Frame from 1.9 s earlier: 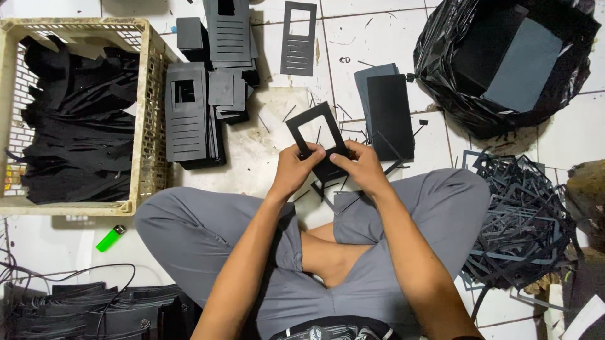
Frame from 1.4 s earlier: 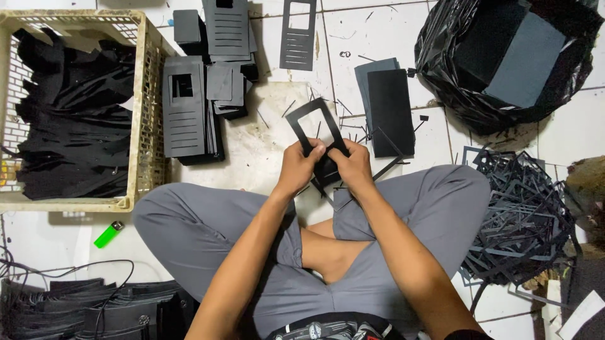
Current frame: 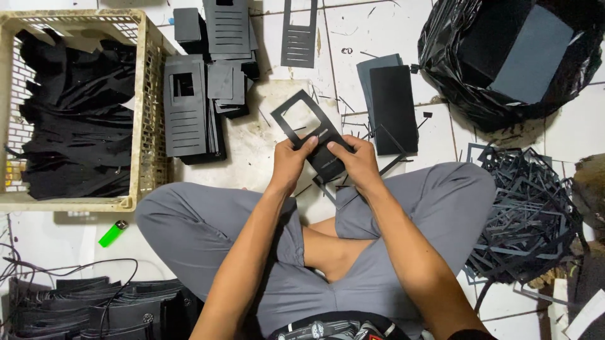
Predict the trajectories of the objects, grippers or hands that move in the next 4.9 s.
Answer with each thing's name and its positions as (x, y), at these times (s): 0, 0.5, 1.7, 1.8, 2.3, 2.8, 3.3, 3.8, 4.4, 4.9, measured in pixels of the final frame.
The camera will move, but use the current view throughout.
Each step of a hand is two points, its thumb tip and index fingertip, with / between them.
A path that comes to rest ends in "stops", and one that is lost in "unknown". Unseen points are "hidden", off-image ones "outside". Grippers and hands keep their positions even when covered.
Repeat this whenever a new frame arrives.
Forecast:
black slotted wallet panel with window: (314, 136) (311, 134) (310, 134) (309, 135) (305, 130) (303, 130) (304, 129) (307, 120) (308, 123) (308, 128)
left hand: (318, 140)/(316, 140) (325, 146)/(320, 145) (326, 147)/(322, 147) (326, 149)/(323, 147) (323, 143)/(317, 146) (324, 149)/(315, 143) (325, 149)/(318, 140) (317, 145)/(290, 137) (295, 138)/(302, 132) (297, 140)/(304, 133)
right hand: (329, 146)/(328, 145) (328, 147)/(328, 145) (331, 149)/(332, 153) (332, 148)/(331, 145) (330, 148)/(329, 145) (332, 149)/(330, 145) (333, 150)/(330, 149) (337, 145)/(337, 132) (317, 153)/(320, 135) (318, 149)/(318, 148)

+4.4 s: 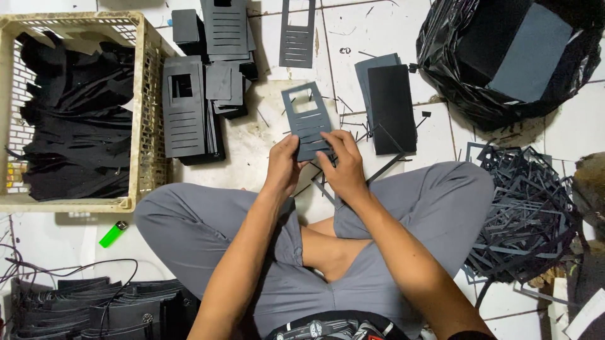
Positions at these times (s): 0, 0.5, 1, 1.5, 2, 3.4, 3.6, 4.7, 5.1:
black slotted wallet panel with window: (308, 122) (308, 127) (306, 129) (316, 125) (304, 124) (317, 119) (314, 125) (321, 126) (322, 130)
left hand: (296, 137)/(303, 131) (298, 139)/(305, 132) (292, 138)/(297, 131) (302, 143)/(310, 142) (288, 137)/(296, 133) (299, 140)/(308, 137) (297, 137)/(304, 126) (311, 139)/(313, 142) (310, 140)/(312, 156)
right hand: (317, 152)/(320, 134) (318, 148)/(318, 147) (319, 153)/(318, 153) (314, 147)/(315, 147) (338, 141)/(338, 141) (354, 133)/(348, 134) (348, 139)/(347, 132) (331, 145)/(328, 135) (329, 139)/(335, 162)

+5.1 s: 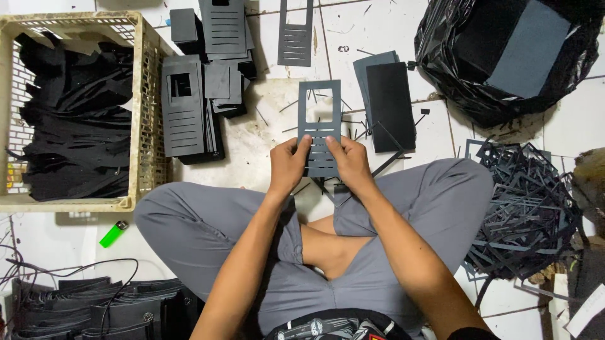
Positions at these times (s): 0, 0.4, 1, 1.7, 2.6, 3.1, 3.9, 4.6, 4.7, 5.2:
black slotted wallet panel with window: (320, 128) (308, 127) (304, 132) (213, 118) (191, 108) (186, 113) stops
bunch of black offcut strips: (377, 167) (377, 167) (377, 167) (377, 167) (377, 167) (377, 167) (335, 149) (343, 173) (372, 174) (531, 258)
left hand: (308, 139)/(310, 155) (303, 134)/(313, 129) (278, 124)/(296, 123) (153, 121)/(142, 108) (174, 127)/(159, 115) (262, 137)/(267, 128) (315, 164)/(322, 142) (346, 176)/(352, 164) (371, 184)/(378, 167) (556, 256)/(546, 228)
right hand: (326, 138)/(333, 160) (320, 148)/(309, 132) (325, 147)/(321, 140) (218, 137)/(217, 126) (204, 208)/(206, 213) (257, 280)/(242, 280) (326, 172)/(329, 150) (343, 190)/(343, 167) (367, 200)/(370, 172) (604, 282)/(602, 268)

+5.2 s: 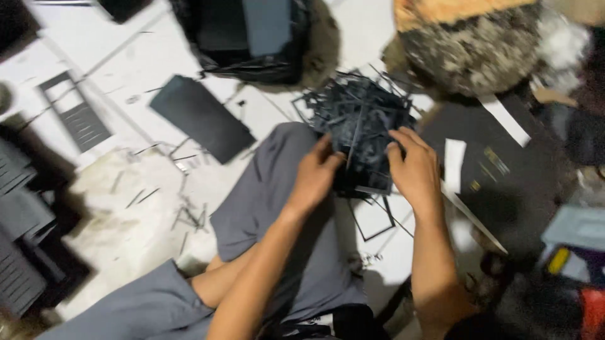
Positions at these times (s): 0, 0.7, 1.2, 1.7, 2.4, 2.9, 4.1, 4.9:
black slotted wallet panel with window: (206, 120) (206, 120) (204, 122) (205, 122) (173, 185) (159, 217) (177, 217) (172, 223)
small square black cutout: hidden hidden hidden hidden hidden (148, 211) (22, 214) (13, 215)
left hand: (343, 155)/(334, 136) (225, 195)/(228, 189) (211, 161)/(208, 155) (207, 144)/(207, 148) (162, 220)/(159, 209) (100, 221)/(122, 218) (125, 223)/(128, 218) (140, 210)/(146, 209)
right hand: (392, 146)/(389, 134) (228, 138)/(223, 125) (221, 123)/(220, 112) (225, 120)/(223, 114) (161, 185)/(155, 173) (139, 220)/(133, 212) outside/(14, 211) (139, 190)/(138, 193)

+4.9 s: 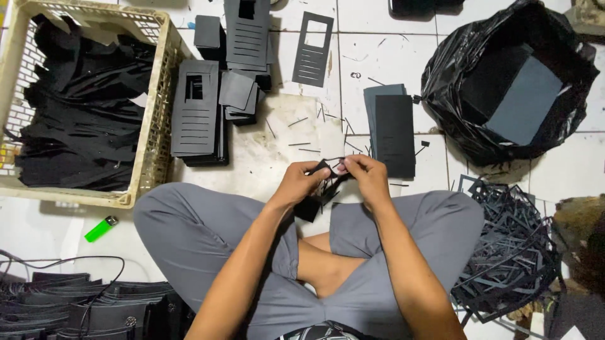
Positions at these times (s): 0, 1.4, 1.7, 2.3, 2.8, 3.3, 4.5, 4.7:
black slotted wallet panel with window: (317, 192) (348, 178) (313, 157) (309, 150) (327, 165) (322, 163) stops
thin black rectangular border offcut: (337, 165) (396, 171) (389, 169) (388, 183) stops
left hand: (327, 173)/(327, 174) (344, 202)/(338, 199) (318, 160)/(317, 163) (307, 158)/(308, 161) (321, 168)/(319, 167) (316, 164)/(314, 162) (324, 167)/(319, 172) (324, 169)/(320, 173)
right hand: (344, 161)/(340, 162) (372, 148)/(368, 151) (333, 175)/(327, 171) (351, 165)/(335, 166) (333, 176)/(333, 173) (334, 175)/(332, 172) (333, 175)/(331, 172) (335, 174)/(334, 177)

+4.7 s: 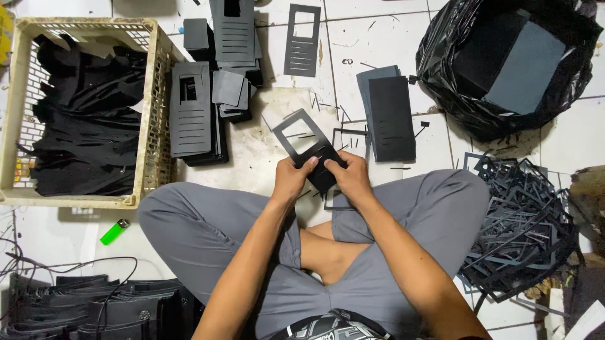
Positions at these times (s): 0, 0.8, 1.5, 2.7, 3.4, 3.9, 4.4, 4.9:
left hand: (316, 158)/(313, 163) (318, 158)/(315, 161) (321, 163)/(318, 163) (318, 161)/(316, 164) (318, 157)/(314, 161) (316, 158)/(313, 157) (305, 153)/(285, 152) (293, 153)/(300, 154)
right hand: (326, 162)/(326, 165) (326, 164)/(325, 166) (330, 162)/(329, 163) (326, 162)/(326, 162) (326, 160)/(326, 164) (329, 164)/(326, 162) (334, 156)/(330, 148) (318, 165)/(319, 160)

